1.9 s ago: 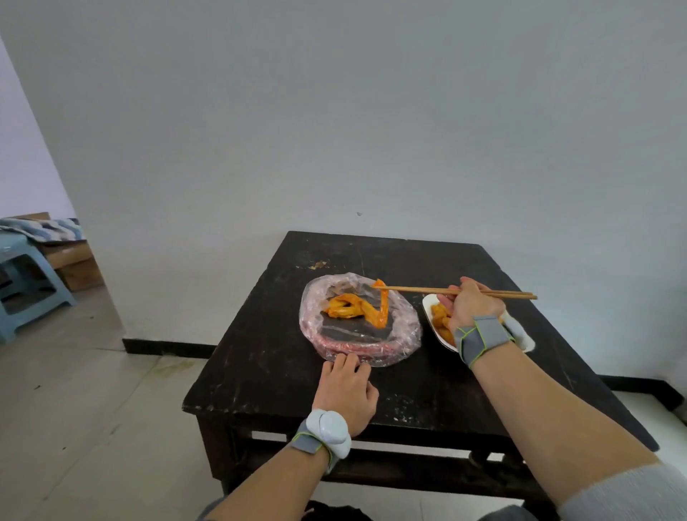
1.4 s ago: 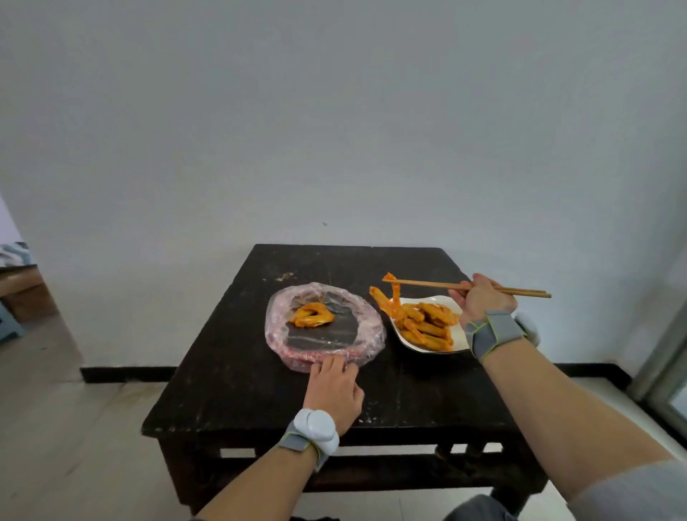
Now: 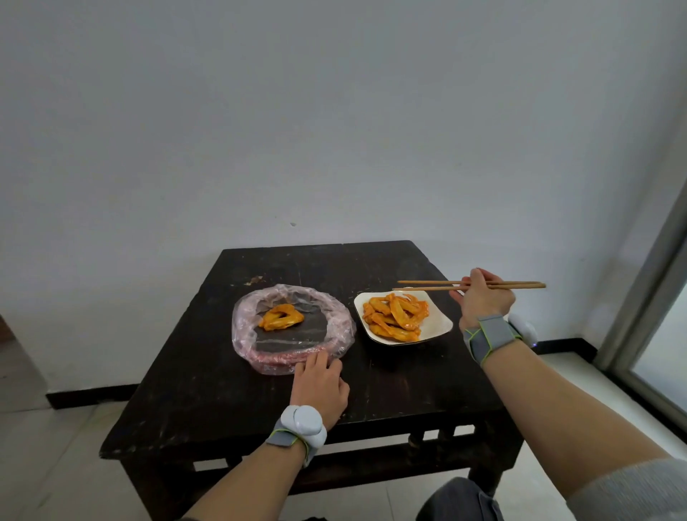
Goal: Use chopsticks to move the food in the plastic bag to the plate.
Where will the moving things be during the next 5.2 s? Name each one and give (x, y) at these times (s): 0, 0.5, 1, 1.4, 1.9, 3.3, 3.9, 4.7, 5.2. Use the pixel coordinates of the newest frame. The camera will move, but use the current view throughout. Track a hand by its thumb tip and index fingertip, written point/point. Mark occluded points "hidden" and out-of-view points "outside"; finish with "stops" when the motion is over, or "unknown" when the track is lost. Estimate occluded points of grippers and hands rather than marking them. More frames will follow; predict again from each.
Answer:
pair of wooden chopsticks: (470, 285) (388, 292) (351, 296) (345, 301) (316, 299) (473, 290) (502, 314) (497, 305) (414, 289)
orange chicken wing tip: (283, 321) (283, 321) (283, 321) (271, 320) (265, 317) (396, 298) (416, 312) (415, 318) hidden
left hand: (342, 377)/(338, 367) (302, 383)/(298, 376) (299, 389)/(294, 385) (300, 385)/(295, 382) (299, 385)/(294, 381) (350, 376)/(343, 363) (349, 376)/(343, 369) (345, 378)/(340, 371) (323, 383)/(320, 375)
right hand: (474, 272)/(472, 271) (395, 275)/(389, 282) (355, 278)/(352, 287) (354, 283)/(348, 293) (319, 286)/(316, 292) (479, 282)/(477, 281) (514, 307)/(514, 302) (505, 294)/(501, 286) (423, 272)/(413, 279)

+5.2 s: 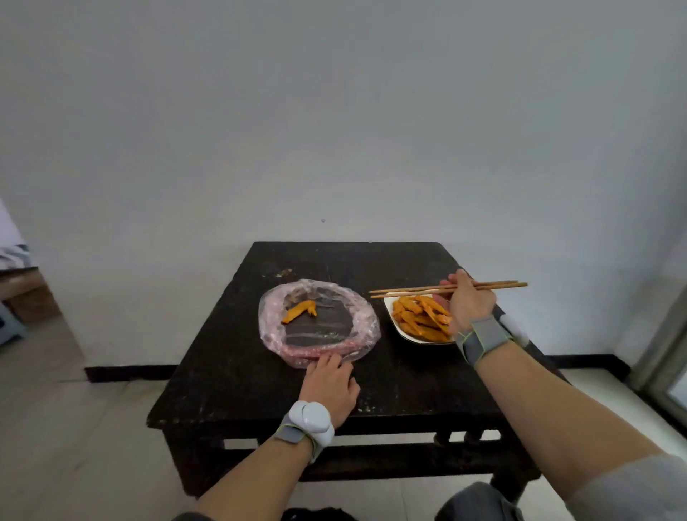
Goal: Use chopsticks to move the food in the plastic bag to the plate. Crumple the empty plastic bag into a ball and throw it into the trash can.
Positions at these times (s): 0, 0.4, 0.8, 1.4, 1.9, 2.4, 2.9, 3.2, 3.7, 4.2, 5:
pair of wooden chopsticks: (449, 289) (382, 295) (359, 298) (373, 286) (415, 280) (496, 270) (517, 288) (502, 292) (465, 273) (395, 339) (371, 369)
orange chicken wing tip: (299, 310) (299, 310) (299, 312) (317, 310) (356, 312) (426, 291) (458, 308) (456, 313) (456, 313) hidden hidden
left hand: (354, 375)/(349, 368) (333, 386)/(330, 379) (333, 387)/(327, 383) (333, 387)/(327, 387) (335, 385)/(332, 378) (376, 378)/(373, 366) (382, 377)/(377, 369) (381, 378)/(376, 367) (360, 374)/(355, 366) (338, 373)/(335, 365) (335, 374)/(329, 370)
right hand: (459, 272)/(449, 279) (387, 279)/(385, 285) (365, 288)/(364, 293) (387, 275)/(385, 278) (427, 268)/(426, 271) (507, 258)/(504, 258) (519, 281)/(514, 274) (506, 284)/(505, 276) (478, 251)/(470, 258) (377, 287)/(383, 302) (355, 327)/(365, 313)

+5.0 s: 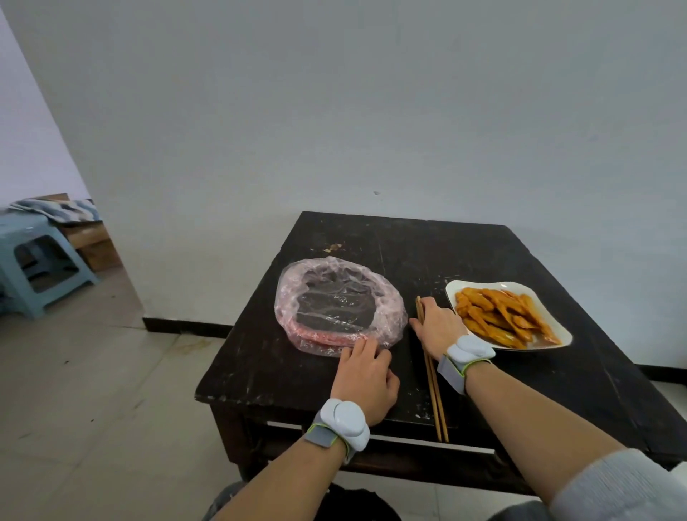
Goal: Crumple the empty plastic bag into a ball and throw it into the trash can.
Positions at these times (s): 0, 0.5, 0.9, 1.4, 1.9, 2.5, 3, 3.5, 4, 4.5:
pair of wooden chopsticks: (432, 370) (444, 376) stops
pink translucent plastic bag: (340, 306) (340, 306) (340, 306) (343, 308) (380, 316) (370, 323) (377, 320) (382, 327) (364, 386) (342, 491)
left hand: (390, 371)/(383, 364) (390, 371)/(384, 364) (349, 317)/(345, 303) (299, 297)/(286, 274) (337, 339)/(343, 342) (363, 346)/(363, 324) (377, 343)/(364, 324) (380, 344)/(368, 335) (366, 413)/(351, 403) (325, 508)/(314, 510)
right hand: (412, 318)/(424, 303) (421, 321)/(428, 317) (419, 317)/(397, 288) (389, 324)/(383, 316) (420, 307)/(413, 305) (393, 326)/(385, 330) (400, 330)/(389, 333) (405, 331)/(396, 320) (395, 373)/(384, 370) (386, 451)/(375, 444)

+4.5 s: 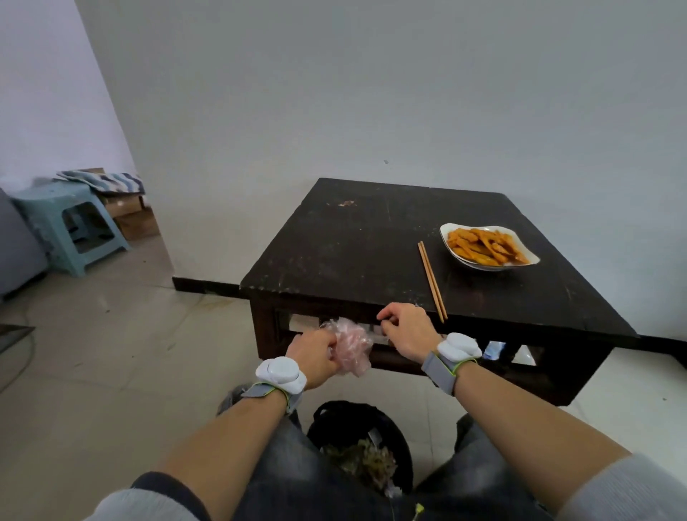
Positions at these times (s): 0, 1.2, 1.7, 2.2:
pink translucent plastic bag: (350, 345) (351, 444) (347, 440) (345, 437)
left hand: (337, 360)/(329, 359) (345, 456)/(338, 449) unknown
right hand: (384, 325)/(376, 322) (394, 442)/(396, 445) (398, 450)/(398, 452) (390, 448)/(393, 452)

